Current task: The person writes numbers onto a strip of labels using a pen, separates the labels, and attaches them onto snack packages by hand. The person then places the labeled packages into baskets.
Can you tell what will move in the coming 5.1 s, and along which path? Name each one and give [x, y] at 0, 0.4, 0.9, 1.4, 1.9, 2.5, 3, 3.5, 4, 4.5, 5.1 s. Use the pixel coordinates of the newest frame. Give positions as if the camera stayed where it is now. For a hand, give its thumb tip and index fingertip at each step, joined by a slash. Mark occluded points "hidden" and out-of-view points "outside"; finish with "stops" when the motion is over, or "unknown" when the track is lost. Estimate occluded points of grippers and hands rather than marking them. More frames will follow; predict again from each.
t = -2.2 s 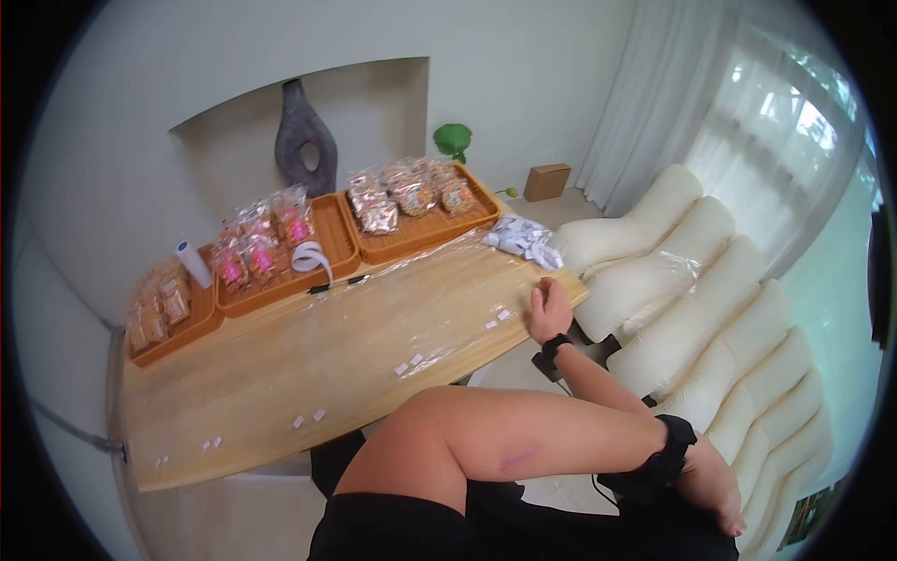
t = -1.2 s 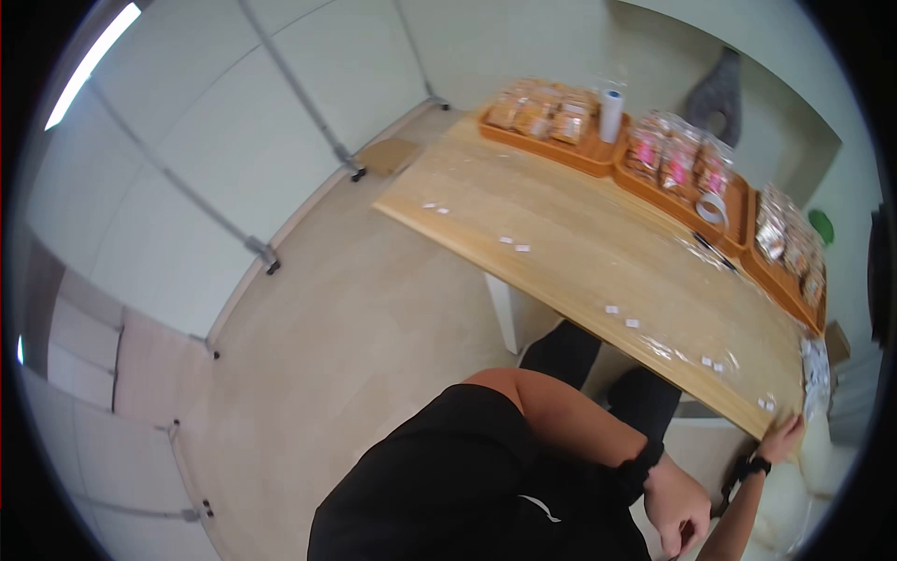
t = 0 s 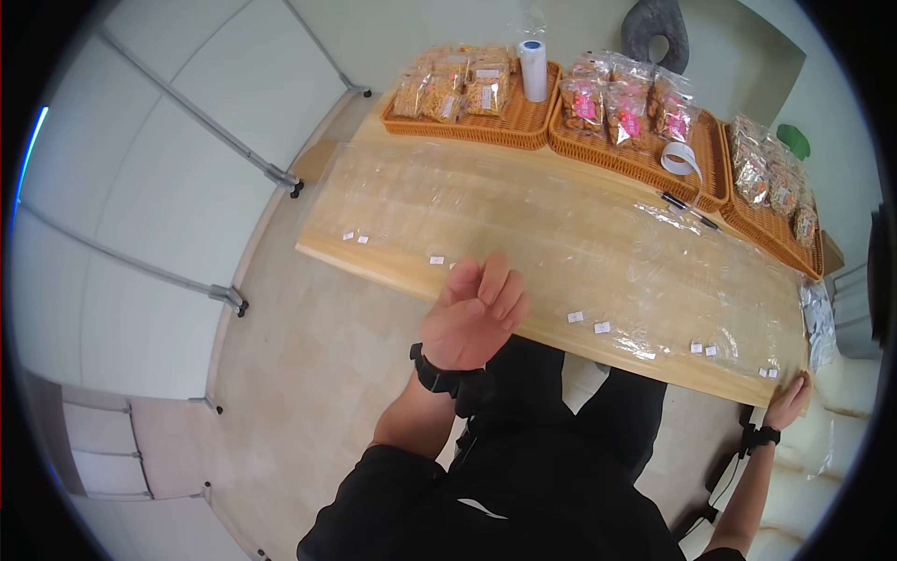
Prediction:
left hand: [480, 304]/[475, 279] [490, 317]/[500, 266] [504, 326]/[516, 273] [512, 337]/[525, 285] [517, 350]/[523, 287] [532, 351]/[523, 290] [535, 350]/[529, 297] [530, 358]/[528, 294] [531, 362]/[528, 293] [535, 364]/[528, 304] [530, 355]/[525, 297]

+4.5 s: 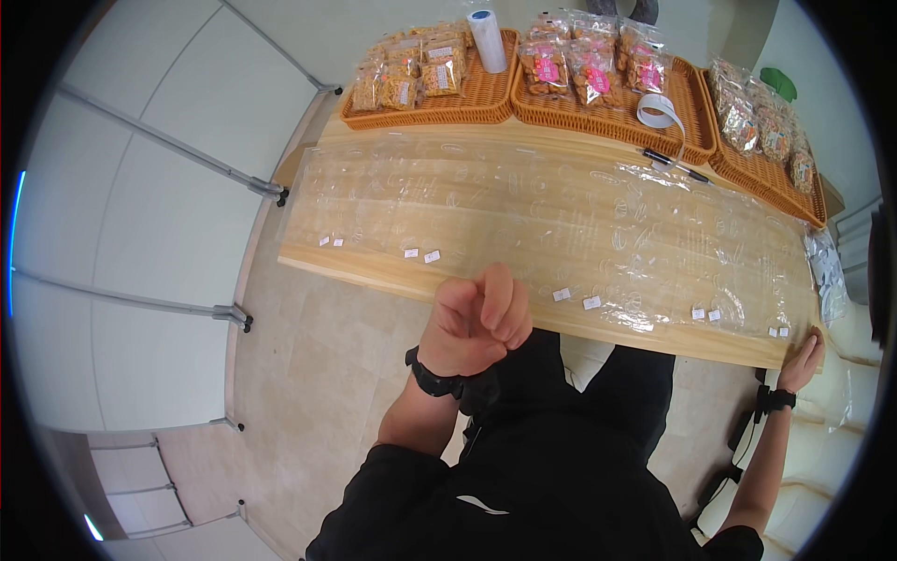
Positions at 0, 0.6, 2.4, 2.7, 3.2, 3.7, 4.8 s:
left hand: [507, 360]/[480, 301] [500, 350]/[477, 294] [518, 333]/[497, 287] [552, 372]/[541, 337] outside [715, 518]/[753, 458] unknown

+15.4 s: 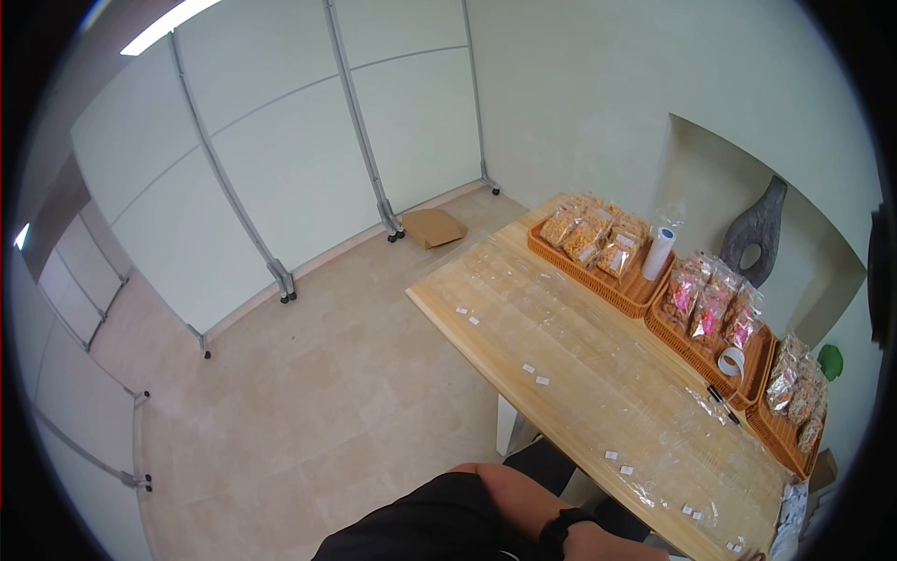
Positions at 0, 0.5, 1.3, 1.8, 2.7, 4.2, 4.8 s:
left hand: outside outside outside outside outside [503, 330]/[489, 315] [503, 330]/[487, 321]
right hand: [756, 549]/[759, 552] [757, 546]/[761, 550] [753, 548]/[759, 552] [750, 549]/[757, 554] outside/[757, 557] [772, 428]/[765, 424] [595, 258]/[606, 255]

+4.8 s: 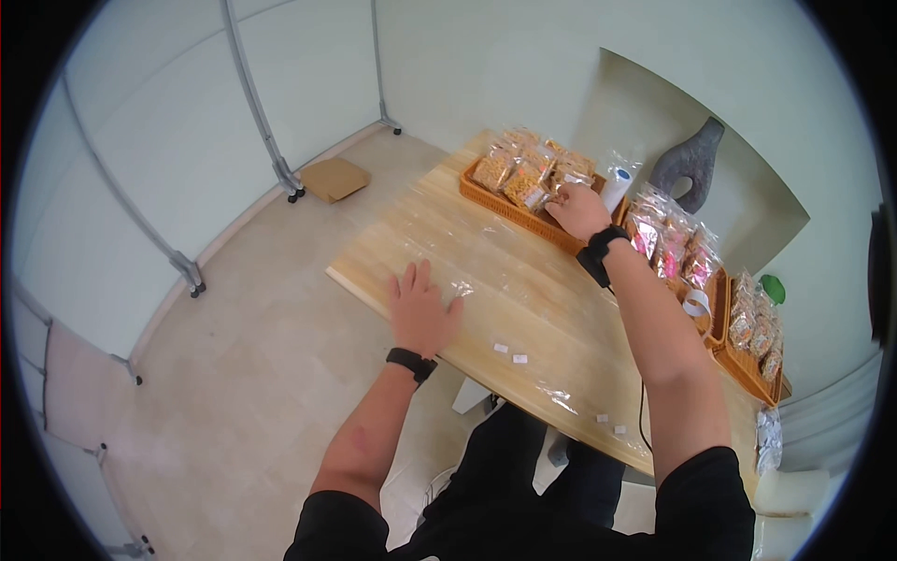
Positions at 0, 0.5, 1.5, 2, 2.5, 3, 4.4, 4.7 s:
clear packet of yellow snacks with white label: [526, 187] [523, 182] [489, 264] [461, 248] stops
clear snack packet with pink label: [641, 240] [641, 240] [641, 240] [641, 240] [641, 240] [640, 239] [610, 341] [594, 321]
left hand: [455, 301]/[432, 292] [446, 292]/[437, 295] [443, 288]/[440, 293] [448, 292]/[434, 293] [449, 294]/[434, 284] [449, 293]/[431, 284] [542, 348]/[530, 350] [538, 344]/[530, 349]
right hand: [551, 205]/[561, 200] [525, 198]/[541, 192] [515, 256]/[510, 267] [566, 212]/[571, 191] [586, 212]/[592, 208] [645, 242]/[651, 220] [620, 328]/[628, 333] [607, 313]/[607, 320]

